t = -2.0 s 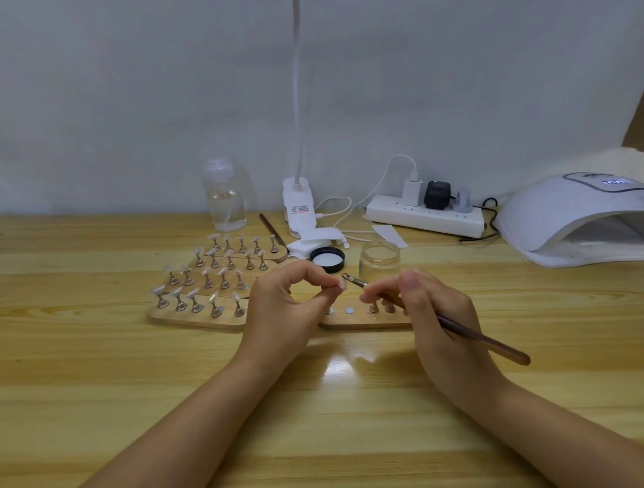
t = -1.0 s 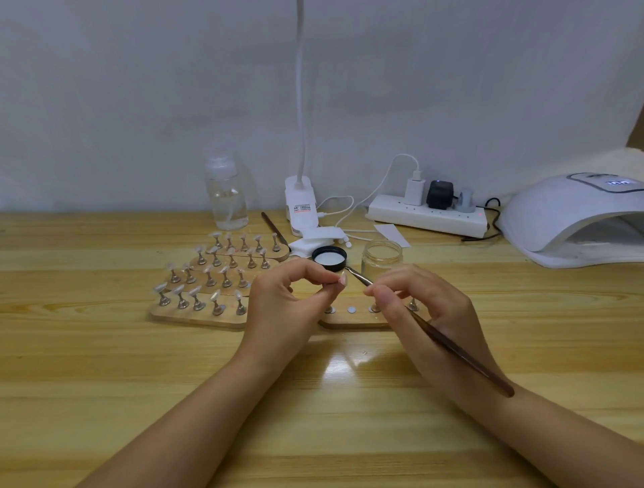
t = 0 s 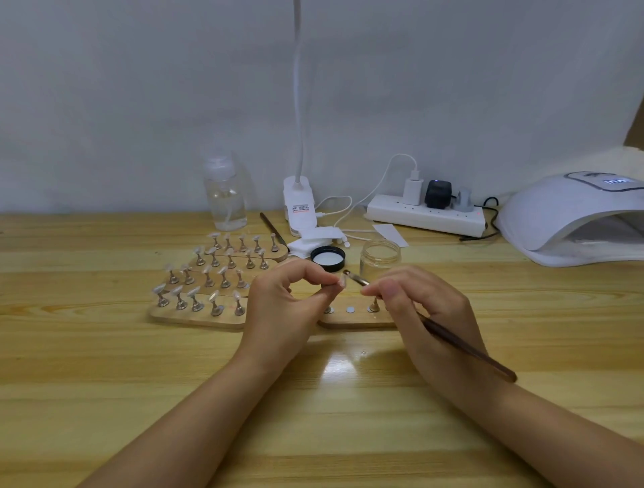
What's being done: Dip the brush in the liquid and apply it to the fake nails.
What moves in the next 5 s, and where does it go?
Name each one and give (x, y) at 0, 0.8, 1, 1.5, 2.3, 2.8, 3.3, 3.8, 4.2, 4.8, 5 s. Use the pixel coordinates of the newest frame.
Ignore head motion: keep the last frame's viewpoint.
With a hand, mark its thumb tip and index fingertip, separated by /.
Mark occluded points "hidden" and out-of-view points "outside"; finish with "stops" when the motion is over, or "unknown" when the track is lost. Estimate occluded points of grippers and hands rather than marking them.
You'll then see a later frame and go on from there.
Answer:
brown-handled nail brush: (431, 325) (444, 326) (447, 330) (449, 324) (449, 328) (446, 329) (439, 324) (440, 330) (450, 335) (451, 333) (445, 325)
left hand: (343, 286)/(342, 284) (344, 285)/(342, 286) (344, 283)/(342, 285) (348, 284)/(349, 278) (344, 285)/(353, 269) (343, 284)/(350, 266) (344, 285)/(349, 263) (342, 285)/(350, 266) (344, 285)/(351, 265) (345, 284)/(348, 270) (344, 280)/(343, 268)
right hand: (386, 276)/(359, 292) (400, 273)/(368, 295) (396, 274)/(367, 304) (410, 268)/(379, 270) (406, 274)/(366, 289) (400, 278)/(362, 301) (400, 273)/(365, 281) (394, 275)/(362, 286) (400, 276)/(365, 299) (407, 274)/(366, 297) (404, 273)/(370, 278)

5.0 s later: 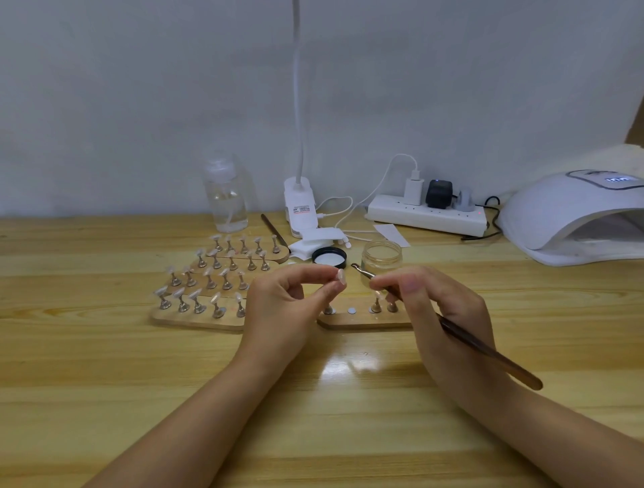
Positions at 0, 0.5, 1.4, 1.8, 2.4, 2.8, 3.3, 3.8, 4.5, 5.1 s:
brown-handled nail brush: (447, 325) (438, 328) (460, 328) (416, 312) (415, 317) (417, 312) (392, 314) (420, 306) (422, 311) (418, 320)
fake nail on metal stand: (340, 278) (342, 275) (344, 276) (349, 289) (355, 293) (360, 290) (353, 303) stops
fake nail on metal stand: (375, 303) (375, 303) (375, 303) (375, 303) (375, 303) (375, 303) (375, 303) (375, 303) (386, 294) (373, 293)
left hand: (345, 281)/(344, 269) (341, 284)/(354, 274) (346, 285)/(352, 266) (358, 290)/(356, 284) (359, 298)/(367, 283) (329, 269)/(319, 253) (305, 293)/(320, 266) (336, 305)/(344, 256) (376, 314)/(349, 243) (368, 299)/(371, 283)
right hand: (406, 273)/(371, 278) (390, 276)/(364, 277) (413, 271)/(374, 302) (353, 306)/(366, 271) (357, 301)/(366, 279) (362, 292)/(369, 278) (352, 300)/(354, 286) (374, 303)/(375, 284) (377, 296)/(379, 283) (367, 307)/(378, 282)

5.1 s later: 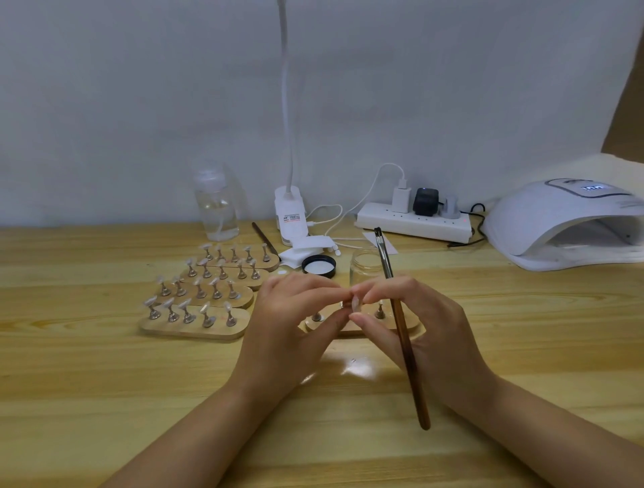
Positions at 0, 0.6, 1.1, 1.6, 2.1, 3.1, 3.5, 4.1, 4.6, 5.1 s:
brown-handled nail brush: (401, 327) (422, 211) (412, 211) (460, 208) (431, 312) (417, 317) (427, 327) (439, 313) (431, 308) (423, 308)
fake nail on metal stand: (354, 303) (326, 283) (327, 280) (328, 283) (328, 282) (323, 283) stops
left hand: (353, 307)/(357, 291) (334, 289)/(339, 279) (333, 289)/(337, 279) (335, 290)/(339, 281) (329, 290)/(336, 282) stops
right hand: (352, 315)/(363, 290) (382, 199)/(390, 227) (378, 200)/(398, 227) (439, 176)/(433, 211) (385, 259)/(354, 287) (379, 265)/(345, 290) (379, 273)/(345, 305) (393, 261)/(356, 285) (385, 260)/(350, 293) (382, 260)/(346, 288)

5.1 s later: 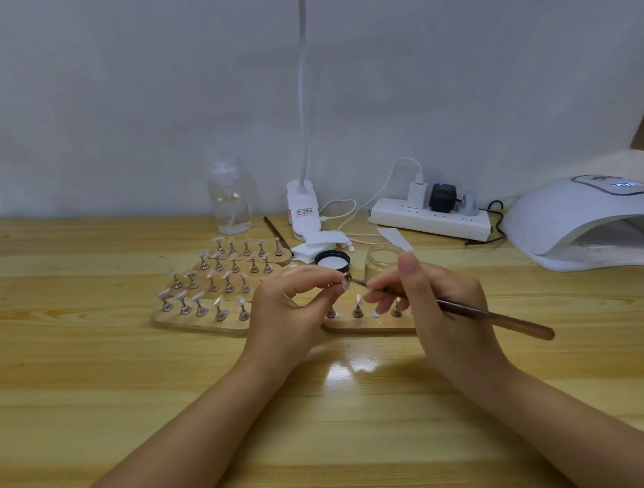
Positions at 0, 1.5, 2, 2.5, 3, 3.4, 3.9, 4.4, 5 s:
brown-handled nail brush: (450, 307) (458, 316) (445, 318) (450, 307) (460, 302) (459, 295) (463, 294) (460, 298) (453, 308)
right hand: (406, 255)/(366, 284) (415, 258)/(374, 281) (395, 262)/(362, 286) (403, 255)/(364, 277) (400, 246)/(367, 281) (402, 236)/(371, 290) (413, 238)/(374, 293) (411, 239)/(370, 291) (406, 253)/(365, 288)

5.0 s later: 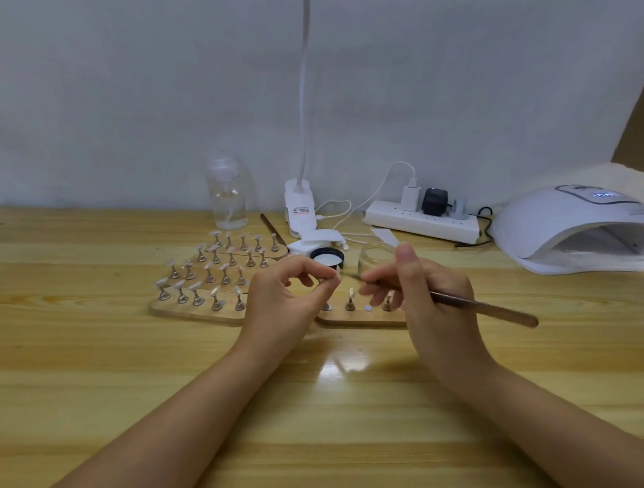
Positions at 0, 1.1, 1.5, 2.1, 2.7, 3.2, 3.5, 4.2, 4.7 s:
left hand: (341, 280)/(342, 277) (344, 281)/(343, 276) (343, 281)/(343, 277) (343, 279)/(346, 259) (342, 281)/(348, 260) (340, 280)/(348, 258) (341, 280)/(347, 259) (342, 279)/(347, 261) (342, 277)/(344, 263)
right hand: (398, 246)/(358, 279) (399, 235)/(361, 269) (398, 242)/(362, 284) (400, 242)/(365, 275) (399, 247)/(361, 284) (388, 243)/(358, 281) (383, 239)/(357, 287) (399, 233)/(363, 268) (406, 231)/(365, 269)

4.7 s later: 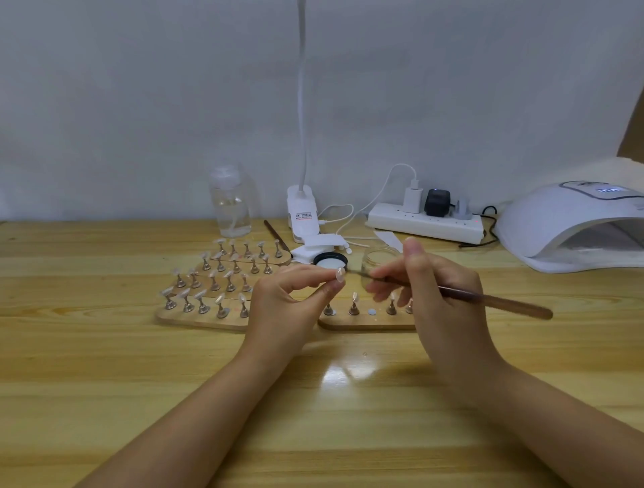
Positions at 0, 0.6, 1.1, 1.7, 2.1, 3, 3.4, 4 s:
brown-handled nail brush: (448, 292) (433, 306) (435, 306) (434, 307) (441, 308) stops
right hand: (405, 234)/(366, 273) (391, 257)/(356, 288) (390, 253)/(356, 283) (388, 250)/(358, 286) (388, 248)/(361, 295) (400, 252)/(364, 285) (395, 249)/(360, 292) (399, 254)/(362, 290)

